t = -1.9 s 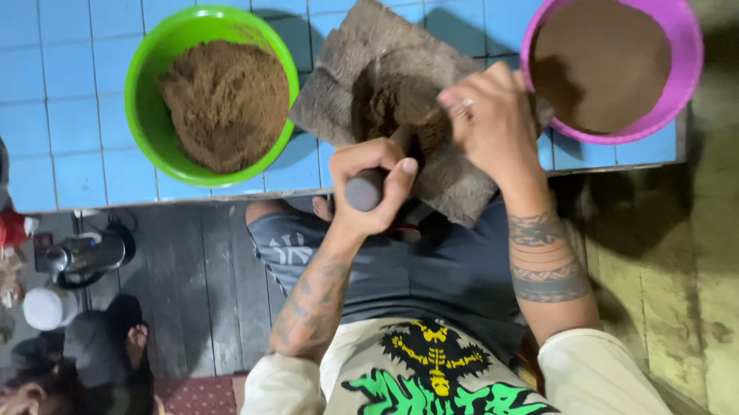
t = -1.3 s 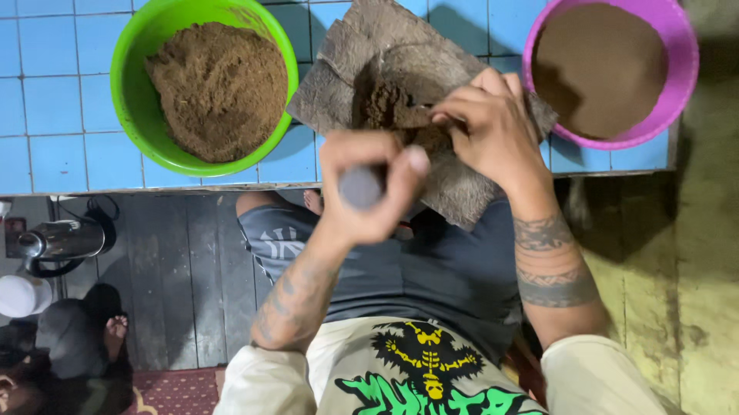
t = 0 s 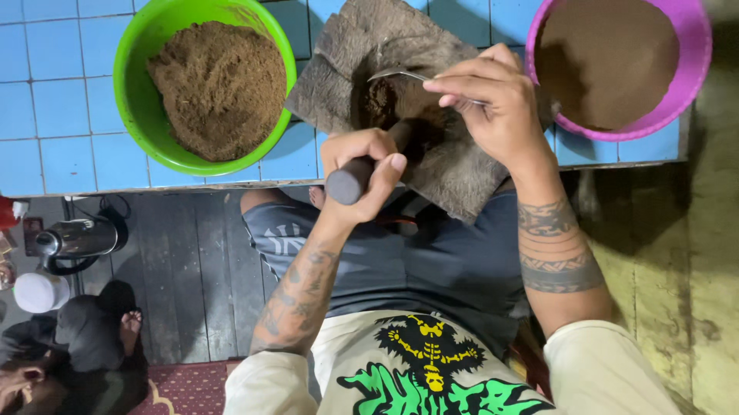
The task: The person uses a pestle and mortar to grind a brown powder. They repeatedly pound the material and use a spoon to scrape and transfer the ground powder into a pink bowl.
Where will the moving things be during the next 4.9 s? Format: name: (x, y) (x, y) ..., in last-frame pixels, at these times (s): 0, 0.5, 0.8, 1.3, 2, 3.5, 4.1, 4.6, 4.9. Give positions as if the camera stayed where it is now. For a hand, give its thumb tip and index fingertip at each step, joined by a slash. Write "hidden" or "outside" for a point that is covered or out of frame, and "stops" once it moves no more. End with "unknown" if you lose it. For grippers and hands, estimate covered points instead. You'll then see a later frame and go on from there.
dark wooden pestle: (375, 156) (394, 157) (390, 172) (395, 137) (355, 154) (353, 153) (355, 153) (362, 155) (397, 159)
metal spoon: (425, 82) (440, 84) (448, 96) (462, 92) (440, 75) (482, 87) (487, 84) (460, 77) (443, 91)
left hand: (398, 157)/(374, 184) (431, 157)/(400, 187) (420, 179)/(397, 207) (434, 133)/(397, 162) (377, 145)/(358, 176) (373, 148)/(360, 176) (373, 149)/(360, 177) (378, 145)/(363, 175) (439, 156)/(405, 189)
right hand: (439, 95)/(426, 90) (441, 96)/(434, 89) (441, 91)/(441, 97) (459, 90)/(460, 95) (443, 58)/(446, 53) (515, 63)/(522, 61) (513, 63)/(517, 58) (460, 73)/(458, 70) (447, 91)/(441, 96)

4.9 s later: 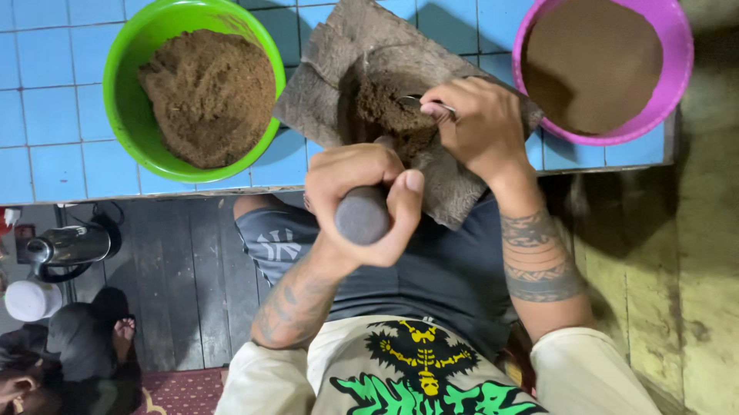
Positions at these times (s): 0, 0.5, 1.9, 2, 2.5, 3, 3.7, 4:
dark wooden pestle: (376, 172) (354, 172) (343, 169) (329, 186) (334, 184) (339, 181) (358, 161) (337, 187)
metal spoon: (428, 104) (427, 116) (429, 126) (432, 122) (428, 119) (433, 121) (412, 102) (428, 114)
left hand: (417, 169)/(385, 201) (396, 169)/(359, 199) (376, 160)/(349, 198) (362, 186)/(334, 222) (373, 192)/(338, 223) (369, 177)/(336, 212) (364, 153)/(357, 184) (350, 188)/(336, 228)
right hand: (432, 103)/(427, 108) (420, 115)/(423, 119) (423, 115)/(428, 124) (427, 114)/(431, 122) (426, 115)/(428, 116) (428, 120)/(429, 120) (448, 116)/(402, 106) (429, 114)/(427, 111)

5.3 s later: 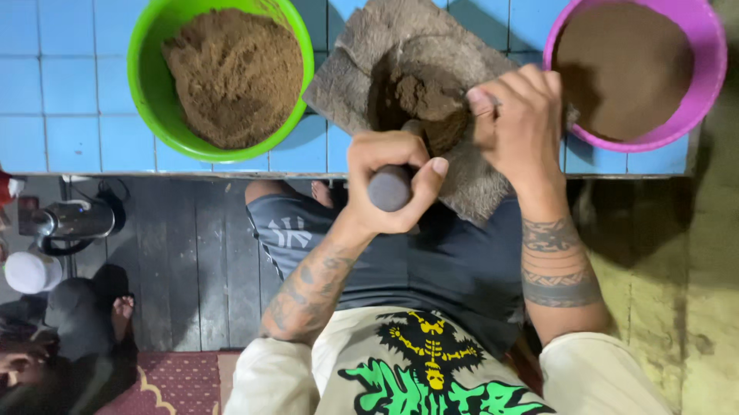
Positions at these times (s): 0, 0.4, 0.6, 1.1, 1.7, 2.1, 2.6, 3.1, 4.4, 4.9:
dark wooden pestle: (402, 153) (418, 154) (408, 170) (416, 161) (393, 171) (399, 161) (396, 153) (416, 168) (426, 139) (434, 131)
metal spoon: (472, 99) (480, 89) (469, 117) (463, 120) (448, 102) (458, 109) (449, 124) (460, 112) (477, 95) (474, 96)
left hand: (444, 163)/(409, 192) (452, 162)/(421, 188) (451, 179)/(405, 213) (454, 176)/(424, 219) (421, 176)/(392, 221) (427, 179)/(405, 218) (425, 146)/(389, 184) (466, 191)/(421, 218) (447, 133)/(421, 171) (456, 137)/(418, 169)
right hand: (475, 100)/(478, 112) (481, 82)/(481, 87) (471, 103)/(472, 121) (463, 113)/(459, 122) (460, 117)/(451, 110) (461, 104)/(456, 106) (445, 132)/(443, 115) (463, 117)/(453, 120) (473, 96)/(470, 89) (474, 97)/(464, 98)

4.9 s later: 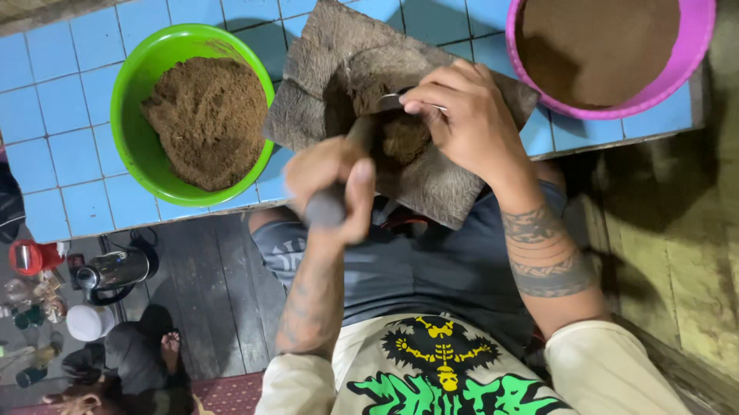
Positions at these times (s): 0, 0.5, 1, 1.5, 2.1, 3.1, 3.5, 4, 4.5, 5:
dark wooden pestle: (348, 159) (312, 101) (295, 83) (321, 169) (346, 188) (345, 202) (328, 233) (316, 230) (320, 218) (323, 224)
metal spoon: (413, 100) (428, 91) (430, 80) (422, 104) (430, 88) (421, 95) (422, 123) (420, 115) stops
left hand: (365, 163)/(347, 195) (307, 58)/(299, 97) (294, 30)/(285, 69) (337, 152)/(330, 193) (374, 190)/(357, 217) (373, 208)/(354, 234) (360, 251)/(336, 280) (350, 250)/(329, 276) (351, 232)/(325, 262) (350, 237)/(333, 265)
right hand: (410, 104)/(407, 103) (419, 89)/(422, 92) (422, 76)/(424, 80) (411, 98)/(417, 103) (433, 88)/(431, 83) (432, 100)/(425, 97) (421, 118)/(418, 120) (422, 112)/(421, 117) (420, 117)/(419, 114) (425, 112)/(426, 116)

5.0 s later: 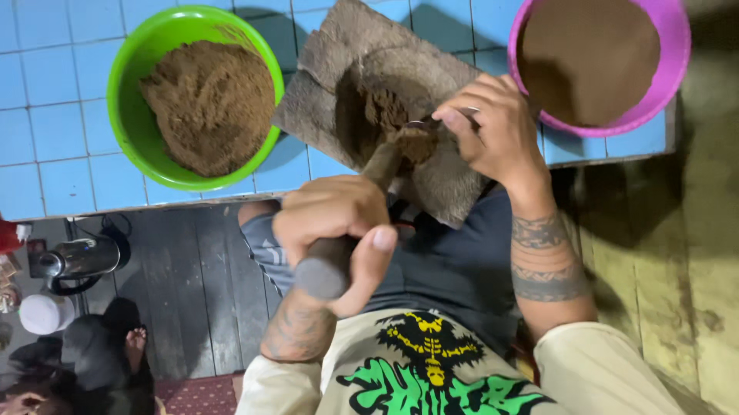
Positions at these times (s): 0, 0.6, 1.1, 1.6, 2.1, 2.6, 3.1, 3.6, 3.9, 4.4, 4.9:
dark wooden pestle: (360, 203) (368, 172) (364, 183) (368, 196) (361, 194) (363, 202) (360, 200) (361, 202) (367, 185) (368, 173) (372, 185)
left hand: (391, 215)/(363, 245) (389, 162)/(366, 187) (384, 177)/(363, 213) (393, 194)/(365, 225) (378, 189)/(357, 226) (390, 215)/(361, 243) (393, 212)/(365, 241) (382, 217)/(356, 241) (397, 188)/(362, 212) (388, 157)/(363, 192) (400, 186)/(374, 222)
right hand: (442, 113)/(439, 119) (445, 104)/(438, 99) (446, 105)/(437, 104) (438, 118)/(434, 113) (441, 117)/(439, 120) (443, 112)/(443, 119) (450, 111)/(443, 115) (441, 114)/(436, 114) (436, 127)/(420, 116) (435, 116)/(435, 120) (433, 116)/(436, 118)

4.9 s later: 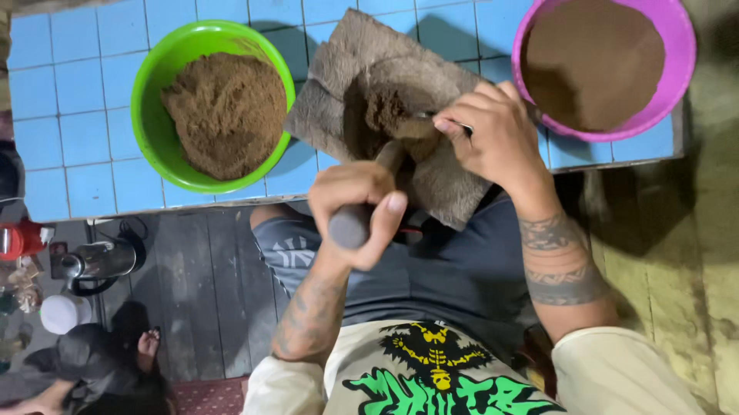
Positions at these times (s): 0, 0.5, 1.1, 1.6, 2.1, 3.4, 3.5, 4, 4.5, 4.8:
dark wooden pestle: (373, 182) (337, 176) (351, 175) (353, 171) (350, 145) (357, 186) (360, 186) (375, 174) (369, 170) (360, 201)
metal spoon: (439, 121) (446, 118) (438, 99) (431, 107) (442, 99) (430, 100) (420, 98) (430, 88) (438, 87) (434, 125)
left hand: (399, 183)/(376, 218) (361, 171)/(347, 210) (386, 177)/(365, 214) (381, 171)/(370, 203) (369, 126)/(367, 165) (395, 205)/(364, 233) (393, 195)/(374, 229) (409, 187)/(390, 221) (391, 179)/(383, 216) (393, 210)/(371, 250)
right hand: (435, 118)/(438, 119) (441, 107)/(447, 120) (442, 101)/(435, 105) (434, 109)/(431, 108) (445, 97)/(440, 97) (439, 112)/(426, 106) (436, 109)/(425, 107) (441, 97)/(432, 98) (441, 94)/(433, 96) (428, 117)/(435, 125)

